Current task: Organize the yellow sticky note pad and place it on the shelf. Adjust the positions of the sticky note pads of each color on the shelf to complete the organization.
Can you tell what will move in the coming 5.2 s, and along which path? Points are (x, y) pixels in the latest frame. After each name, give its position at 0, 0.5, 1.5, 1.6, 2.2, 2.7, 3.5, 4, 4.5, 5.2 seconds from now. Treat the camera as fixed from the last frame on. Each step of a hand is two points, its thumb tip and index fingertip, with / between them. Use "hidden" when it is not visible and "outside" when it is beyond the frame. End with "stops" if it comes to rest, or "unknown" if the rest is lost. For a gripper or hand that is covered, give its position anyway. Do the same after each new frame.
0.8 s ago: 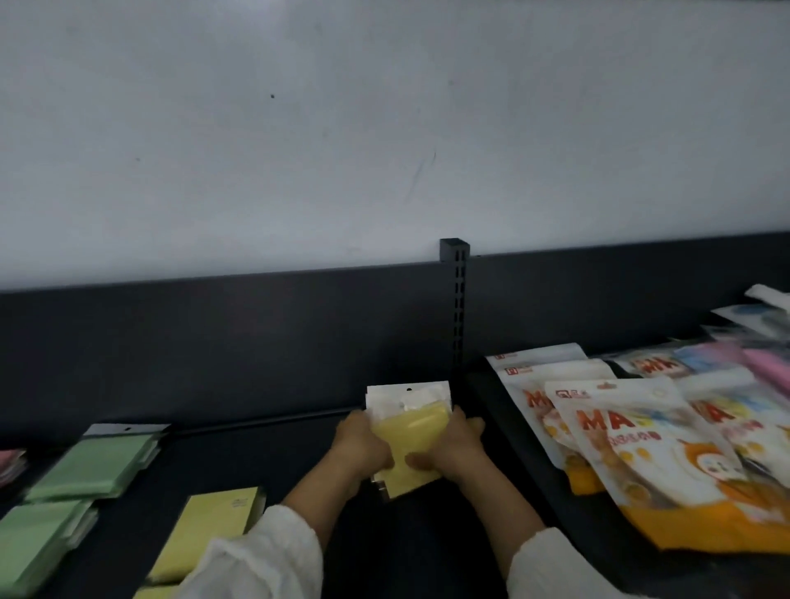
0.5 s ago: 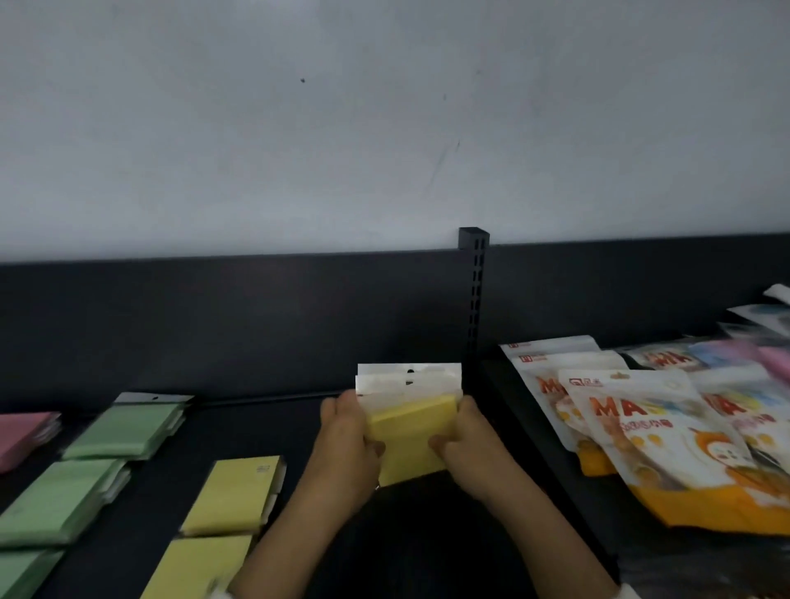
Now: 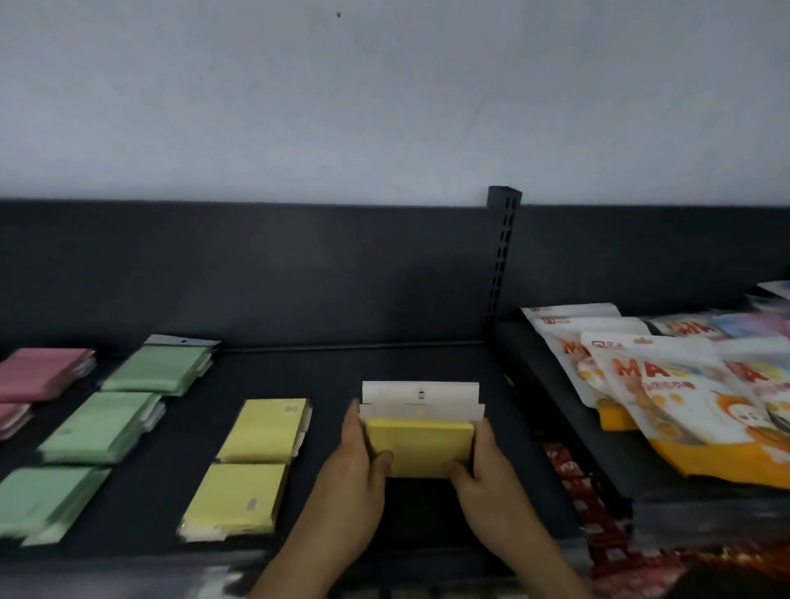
yellow sticky note stack with white header: (420, 437) (393, 383) (291, 362) stops
yellow sticky note stack: (235, 499) (235, 499) (235, 499) (235, 499) (235, 499) (235, 499) (245, 496) (241, 501) (251, 496) (251, 496)
green sticky note stack: (43, 501) (43, 501) (43, 501) (43, 501) (43, 501) (43, 501) (43, 501) (43, 501) (74, 486) (65, 493)
left hand: (387, 440)/(354, 383) (338, 388)/(335, 362) (259, 356)/(252, 364) (263, 357)/(256, 367) (256, 354)/(244, 375) (254, 360)/(241, 376) (222, 457)/(206, 461) (209, 480)/(181, 523) outside outside
right hand: (445, 457)/(445, 400) (426, 403)/(420, 389) (319, 360)/(311, 368) (319, 359)/(315, 365) (326, 355)/(337, 372) (325, 364)/(325, 382) (271, 471)/(290, 493) (254, 493)/(270, 508) (19, 484)/(91, 472) (39, 509)/(85, 505)

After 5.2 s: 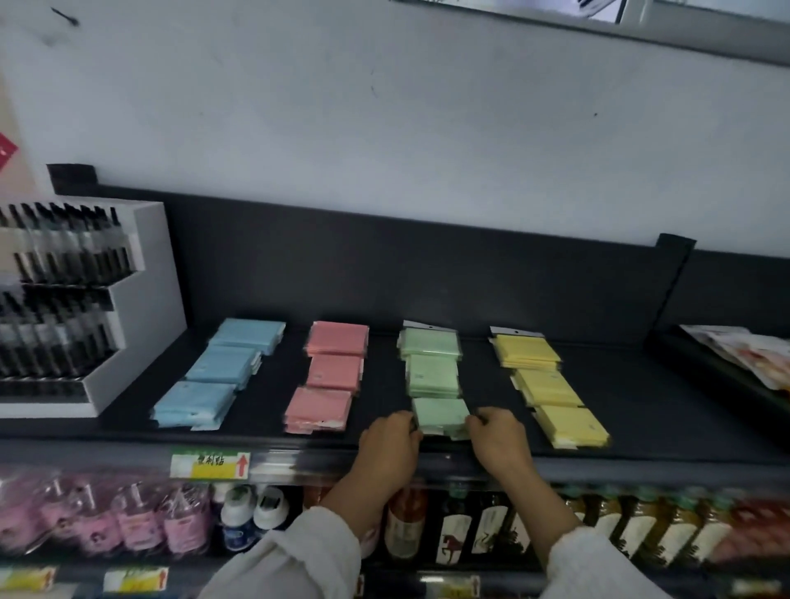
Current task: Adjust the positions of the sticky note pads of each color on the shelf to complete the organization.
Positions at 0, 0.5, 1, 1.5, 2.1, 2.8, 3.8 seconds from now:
blue sticky note stack: (194, 404) (194, 404) (194, 404) (194, 404) (194, 404) (190, 402) (175, 406)
left hand: (417, 427)/(415, 426) (299, 408)/(286, 408) (304, 423)/(304, 415) (297, 429)/(286, 401) (186, 425)/(165, 406) (167, 426)/(167, 407) (143, 429)/(143, 409)
right hand: (475, 414)/(479, 419) (326, 413)/(334, 414) (335, 425)/(328, 425) (348, 411)/(369, 382) (200, 430)/(240, 393) (202, 441)/(200, 412) (220, 460)/(237, 409)

